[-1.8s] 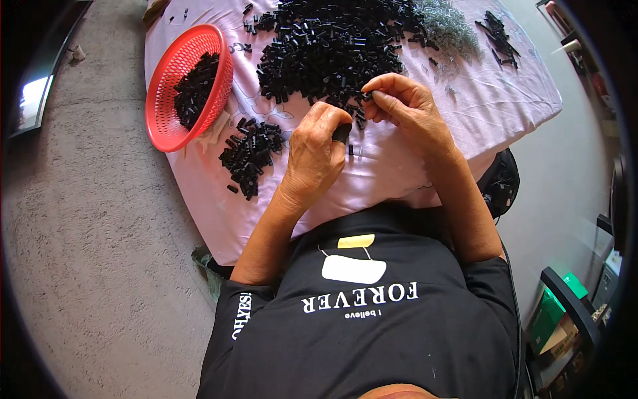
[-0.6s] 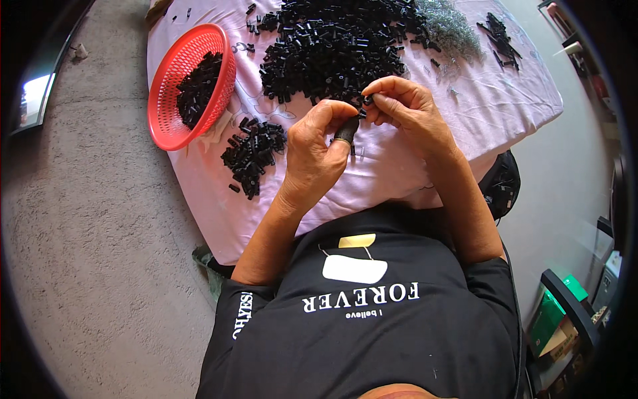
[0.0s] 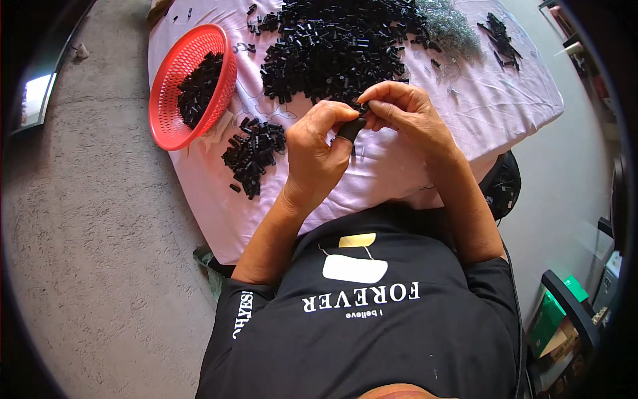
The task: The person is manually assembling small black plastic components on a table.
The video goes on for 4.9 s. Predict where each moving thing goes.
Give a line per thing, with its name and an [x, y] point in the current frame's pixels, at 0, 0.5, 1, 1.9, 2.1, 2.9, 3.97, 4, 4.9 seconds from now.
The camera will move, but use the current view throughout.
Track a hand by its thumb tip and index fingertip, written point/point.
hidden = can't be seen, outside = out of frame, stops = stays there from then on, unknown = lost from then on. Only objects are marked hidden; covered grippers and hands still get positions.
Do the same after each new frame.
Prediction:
small black plastic clip piece: [364, 108] [363, 112] [364, 118] [369, 122] [371, 123] hidden hidden hidden hidden
left hand: [347, 129]/[352, 117] [344, 131]/[353, 121] [349, 130]/[356, 116] [357, 133]/[372, 111] [359, 132]/[374, 110] [272, 136]/[268, 118] [331, 131]/[334, 119] [334, 128]/[338, 115] [341, 147]/[350, 130]
right hand: [371, 103]/[359, 101] [368, 107]/[358, 106] [368, 113]/[358, 107] [372, 116]/[365, 106] [375, 116]/[369, 107] [373, 108]/[357, 95] [388, 88]/[372, 80] [388, 86]/[372, 79] [406, 78]/[387, 71]

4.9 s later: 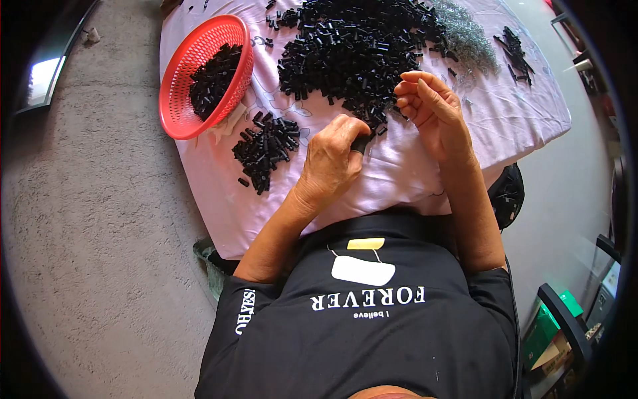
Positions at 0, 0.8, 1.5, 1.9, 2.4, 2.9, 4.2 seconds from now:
left hand: [354, 148]/[364, 131] [365, 146]/[365, 137] [359, 133]/[360, 123] [363, 143]/[362, 133] [360, 154]/[362, 148] [319, 102]/[332, 86] [336, 66]/[340, 57]
right hand: [423, 84]/[405, 76] [424, 84]/[405, 75] [387, 109]/[380, 101] [382, 115]/[379, 106] [392, 101]/[389, 95] [396, 99]/[391, 93] [389, 102]/[393, 85]

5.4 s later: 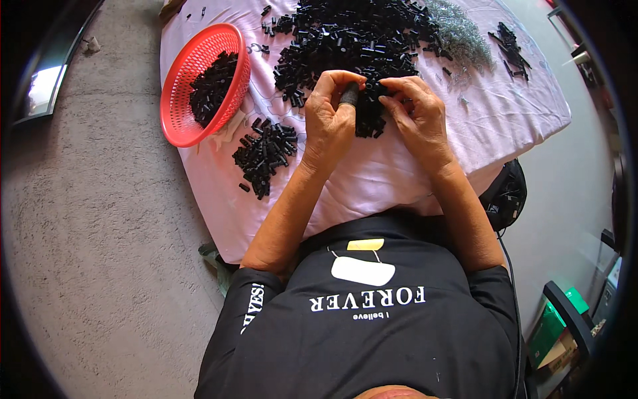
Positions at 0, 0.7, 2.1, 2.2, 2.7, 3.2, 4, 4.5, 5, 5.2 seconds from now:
left hand: [345, 100]/[357, 80] [353, 114]/[361, 95] [365, 122]/[370, 109] [366, 123]/[371, 109] [365, 123]/[369, 110] [366, 129]/[371, 108] [366, 129]/[372, 110] [366, 128]/[371, 110] [366, 127]/[370, 110] [371, 130]/[370, 113]
right hand: [384, 100]/[384, 84] [389, 100]/[385, 92] [377, 118]/[370, 106] [378, 118]/[371, 106] [384, 110]/[376, 104] [380, 111]/[373, 110] [378, 115]/[373, 114] [382, 111]/[377, 113] [379, 118]/[373, 118] [380, 119]/[374, 120]

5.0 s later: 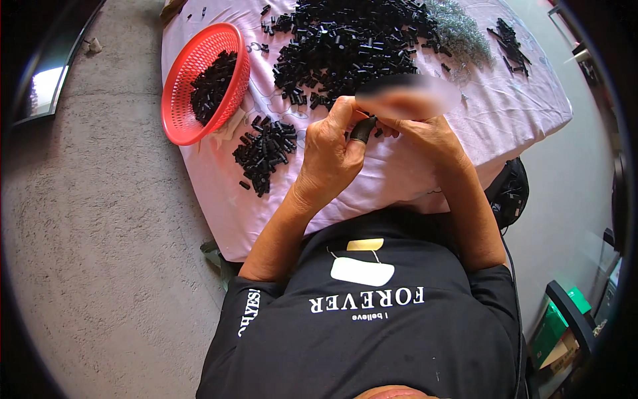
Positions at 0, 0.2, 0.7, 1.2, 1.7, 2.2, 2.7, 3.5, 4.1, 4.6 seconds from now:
left hand: [365, 123]/[368, 106] [370, 127]/[369, 109] [353, 120]/[353, 103] [339, 136]/[346, 124] [346, 141]/[349, 127] [342, 142]/[345, 131] [335, 135]/[340, 125] [343, 142]/[351, 126] [362, 131]/[361, 115] [368, 132]/[368, 117]
right hand: [377, 114]/[372, 115] [379, 115]/[373, 117] [383, 103]/[377, 106] [382, 101]/[376, 104] [381, 104]/[377, 107] [380, 104]/[376, 107] [379, 104]/[375, 105] [379, 104]/[375, 107] stops

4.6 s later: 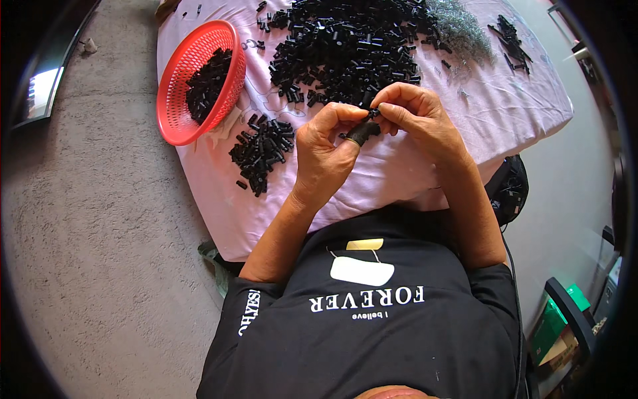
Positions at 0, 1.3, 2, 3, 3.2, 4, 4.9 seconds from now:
left hand: [367, 130]/[366, 115] [357, 138]/[363, 129] [350, 137]/[358, 124] [357, 134]/[363, 127] [358, 132]/[365, 127] [355, 133]/[363, 127] [365, 137]/[366, 128]

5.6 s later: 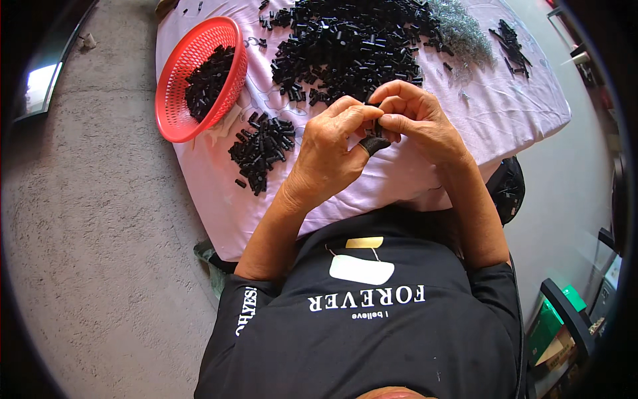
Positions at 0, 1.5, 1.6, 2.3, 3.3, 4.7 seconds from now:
small black plastic clip piece: [378, 128] [326, 116] [318, 115] hidden hidden hidden
small black plastic clip piece: hidden [342, 134] [342, 134] [349, 111] [365, 113] [392, 87]
left hand: [370, 140]/[381, 117] [329, 128]/[328, 110] [321, 128]/[319, 110] [333, 125]/[346, 108] [358, 126]/[360, 109] [371, 137]/[381, 126]
right hand: [382, 118]/[372, 103] [391, 99]/[377, 97] [391, 99]/[378, 97] [403, 85]/[392, 81] [373, 116]/[365, 107] [398, 86]/[391, 80]

